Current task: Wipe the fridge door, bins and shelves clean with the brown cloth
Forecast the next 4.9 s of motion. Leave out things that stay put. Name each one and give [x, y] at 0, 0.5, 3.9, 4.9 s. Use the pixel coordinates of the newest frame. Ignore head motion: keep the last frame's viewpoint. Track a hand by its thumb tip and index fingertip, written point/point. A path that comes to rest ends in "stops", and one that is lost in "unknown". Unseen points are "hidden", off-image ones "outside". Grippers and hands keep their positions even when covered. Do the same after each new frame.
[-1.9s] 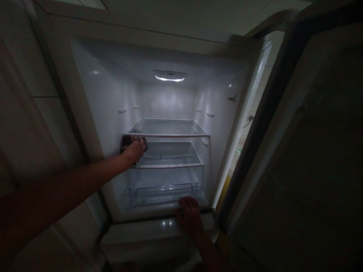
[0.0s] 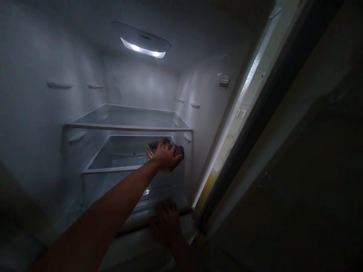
brown patterned cloth: [166, 153] [117, 146] hidden [156, 156]
left hand: [178, 153]/[171, 144] [138, 140]/[127, 138] unknown
right hand: [151, 218]/[154, 208] [151, 218]/[154, 209] [151, 220]/[155, 210] [151, 183]/[154, 176]

